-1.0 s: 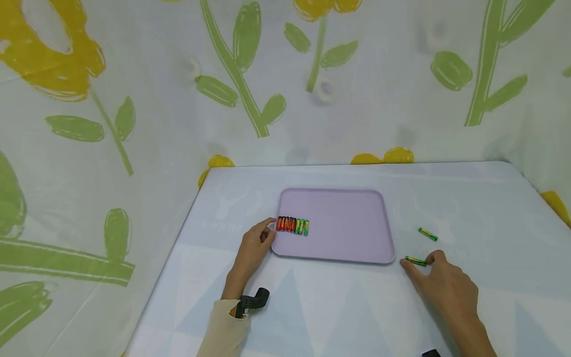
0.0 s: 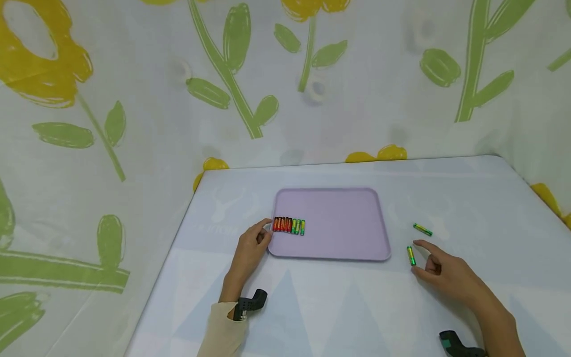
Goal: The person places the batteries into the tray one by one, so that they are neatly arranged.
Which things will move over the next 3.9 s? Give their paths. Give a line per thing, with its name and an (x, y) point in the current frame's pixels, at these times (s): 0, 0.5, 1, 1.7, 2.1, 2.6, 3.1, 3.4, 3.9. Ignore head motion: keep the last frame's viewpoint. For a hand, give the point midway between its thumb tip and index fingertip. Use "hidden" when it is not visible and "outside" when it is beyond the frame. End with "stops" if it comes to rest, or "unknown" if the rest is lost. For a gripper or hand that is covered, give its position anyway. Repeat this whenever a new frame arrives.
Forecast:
green and yellow battery: (411, 256) (408, 257) (379, 235) (329, 222) (316, 224) (309, 226) stops
right hand: (412, 258) (406, 262) (378, 242) (327, 227) (314, 229) (307, 230) (306, 231) (307, 229) (347, 223)

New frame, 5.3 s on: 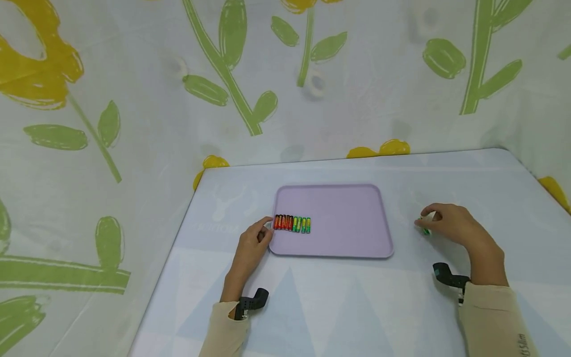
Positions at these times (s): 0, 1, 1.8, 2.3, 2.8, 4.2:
green and yellow battery: (424, 228) (416, 217) (370, 209) (341, 214) (319, 220) (312, 225)
right hand: (420, 222) (413, 221) (369, 214) (339, 219) (316, 224) (309, 229)

